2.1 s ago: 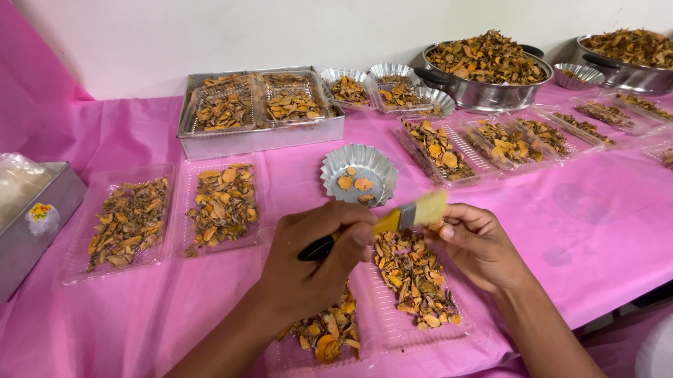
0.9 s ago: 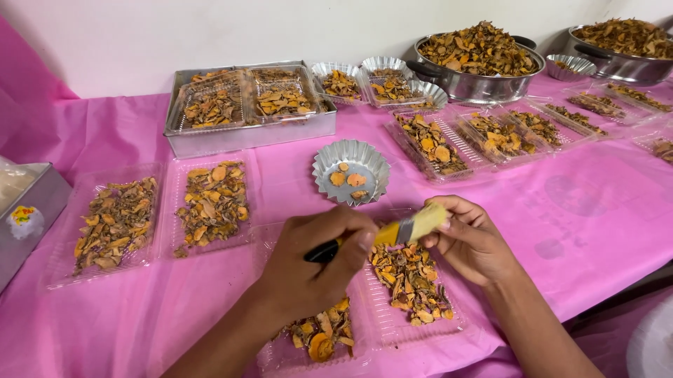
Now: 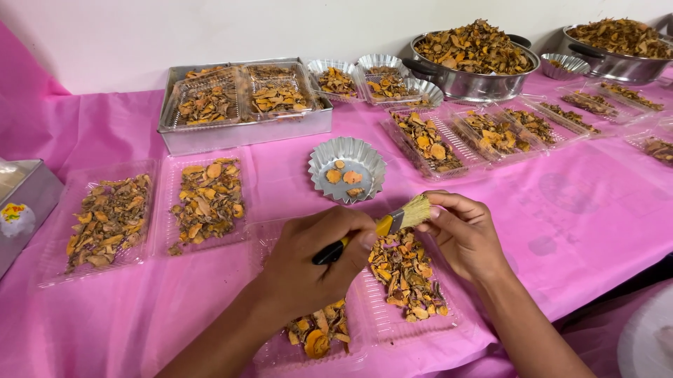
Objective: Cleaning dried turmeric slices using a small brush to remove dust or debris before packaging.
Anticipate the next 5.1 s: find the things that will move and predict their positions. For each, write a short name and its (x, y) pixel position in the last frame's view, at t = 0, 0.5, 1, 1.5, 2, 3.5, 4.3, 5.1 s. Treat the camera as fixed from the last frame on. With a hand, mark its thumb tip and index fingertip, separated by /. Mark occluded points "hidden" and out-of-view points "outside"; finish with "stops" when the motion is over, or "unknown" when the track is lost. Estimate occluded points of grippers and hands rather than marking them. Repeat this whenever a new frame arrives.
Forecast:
yellow-handled paintbrush: (382, 226) (371, 221) (370, 243) (371, 245) (381, 236) (340, 184) (298, 176) (326, 220)
dried turmeric slice: (428, 216) (423, 220) (422, 216) (416, 217) (426, 222) hidden hidden (362, 181)
left hand: (368, 235)/(370, 239) (355, 229)/(363, 237) (358, 233)/(359, 245) (361, 234)/(356, 251) (365, 236)/(367, 248) (321, 194)/(334, 190) (282, 165)/(294, 188) (329, 219)/(322, 242)
right hand: (430, 215)/(427, 197) (430, 224)/(423, 203) (429, 224)/(424, 207) (425, 225)/(423, 207) (426, 223)/(425, 207) (424, 227)/(416, 224) (419, 236)/(414, 233) (408, 280)/(402, 272)

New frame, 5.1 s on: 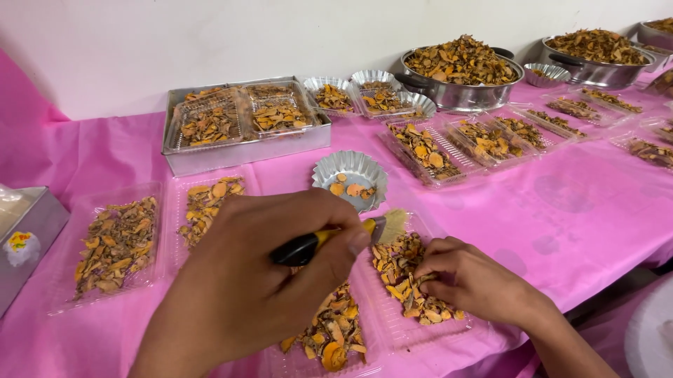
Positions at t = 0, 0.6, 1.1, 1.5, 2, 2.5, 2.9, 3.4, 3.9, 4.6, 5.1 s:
yellow-handled paintbrush: (355, 233) (377, 224) (399, 228) (401, 220) (394, 229) (395, 242) (400, 229) (391, 227) (402, 240) (401, 286) (395, 283)
left hand: (359, 232)/(352, 254) (397, 218)/(391, 237) (393, 215)/(384, 242) (390, 214)/(386, 239) (387, 215)/(379, 246) (395, 221)/(375, 254) (387, 220)/(382, 244) (385, 216)/(388, 242) (395, 228)/(392, 251) (397, 325)/(398, 284) (378, 318)/(388, 306)
right hand: (419, 288)/(413, 281) (433, 229)/(422, 217) (447, 231)/(437, 211) (444, 230)/(434, 215) (443, 232)/(433, 216) (448, 228)/(438, 214) (447, 228)/(436, 215) (446, 230)/(436, 216) (442, 224)/(435, 210) (453, 229)/(442, 212) (443, 224)/(430, 210)

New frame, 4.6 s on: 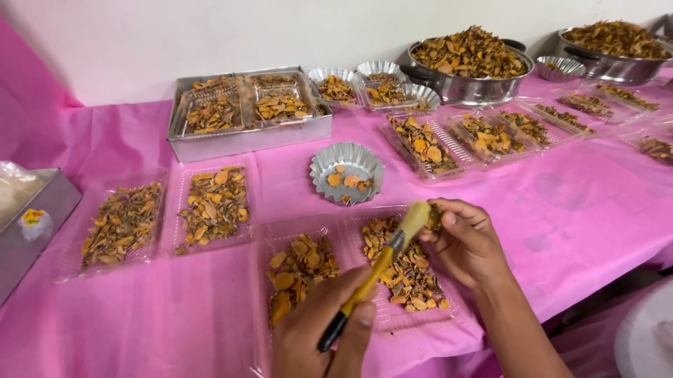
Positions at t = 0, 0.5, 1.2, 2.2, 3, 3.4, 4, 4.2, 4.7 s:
yellow-handled paintbrush: (377, 269) (381, 269) (378, 270) (387, 279) (387, 277) (386, 292) (383, 277) (384, 277) (385, 270)
left hand: (369, 304)/(376, 267) (362, 301)/(374, 291) (362, 301)/(371, 286) (375, 294)/(378, 303) (376, 331)/(386, 300) (363, 301)/(366, 318) (366, 291)/(365, 318) (362, 302)/(359, 318) (386, 305)/(384, 286)
right hand: (442, 220)/(432, 203) (432, 214)/(421, 200) (434, 226)/(422, 214) (435, 228)/(420, 218) (435, 230)/(420, 217) (433, 230)/(418, 218) (434, 235)/(418, 220) (434, 237)/(418, 223) (428, 227)/(424, 218)

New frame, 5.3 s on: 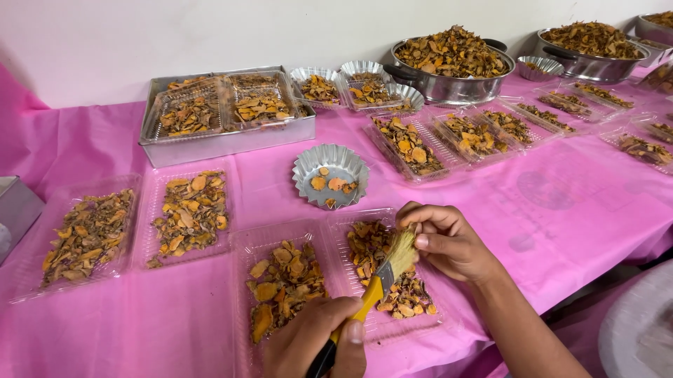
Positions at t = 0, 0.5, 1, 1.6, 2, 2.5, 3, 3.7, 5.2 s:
yellow-handled paintbrush: (369, 297) (369, 287) (369, 290) (369, 296) (363, 286) (365, 287) (343, 293) (329, 281) (360, 293)
dried turmeric slice: (411, 230) (409, 230) (406, 232) (402, 229) (408, 226) (410, 228) (346, 188) hidden hidden
left hand: (356, 317)/(365, 308) (364, 313)/(367, 299) (357, 317)/(364, 303) (359, 319)/(362, 304) (351, 320)/(357, 305) (358, 324)/(362, 308) (326, 317)/(337, 305) (314, 325)/(318, 305) (353, 317)/(360, 306)
right hand: (415, 243)/(402, 225) (413, 243)/(399, 236) (408, 243)/(392, 227) (410, 239)/(397, 219) (413, 235)/(402, 223) (415, 237)/(403, 223) (371, 193)/(368, 187) (403, 267)/(400, 259) (416, 246)/(410, 234)

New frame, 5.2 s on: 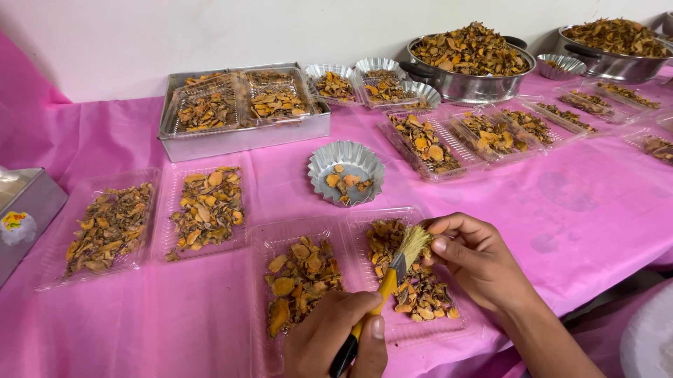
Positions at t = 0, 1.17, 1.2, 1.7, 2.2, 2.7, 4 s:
yellow-handled paintbrush: (384, 290) (395, 314) (390, 314) (394, 314) (401, 310) (394, 300) (386, 301)
round dried turmeric slice: (429, 246) (446, 253) (447, 252) (443, 254) (447, 254) (449, 258) (445, 260)
left hand: (377, 314)/(383, 304) (383, 329)/(397, 320) (381, 327)/(394, 319) (381, 325)/(393, 317) (387, 324)/(398, 316) (381, 324)/(393, 317) (380, 346)/(384, 338)
right hand: (435, 245)/(430, 233) (457, 250)/(441, 234) (457, 250)/(441, 235) (453, 253)/(438, 240) (457, 255)/(445, 244) (457, 260)/(443, 244) (452, 261)/(442, 242)

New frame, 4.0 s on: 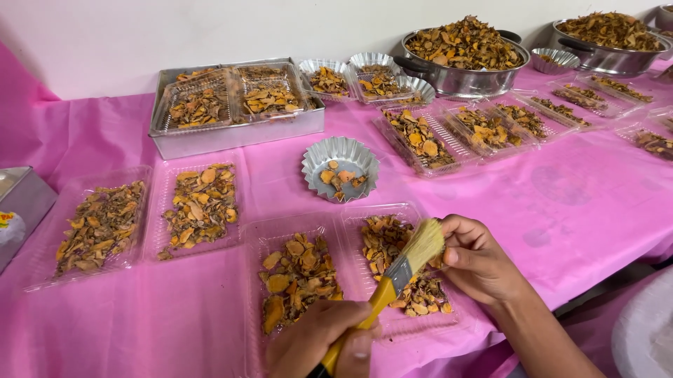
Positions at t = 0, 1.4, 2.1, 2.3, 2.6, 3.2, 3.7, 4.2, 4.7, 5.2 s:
yellow-handled paintbrush: (380, 297) (389, 319) (382, 304) (382, 300) (383, 304) (388, 316) stops
left hand: (373, 342)/(378, 334) (380, 329)/(389, 323) (373, 327)/(379, 321) (374, 322)/(382, 323) (372, 339)/(382, 326) (372, 323)/(384, 329) stops

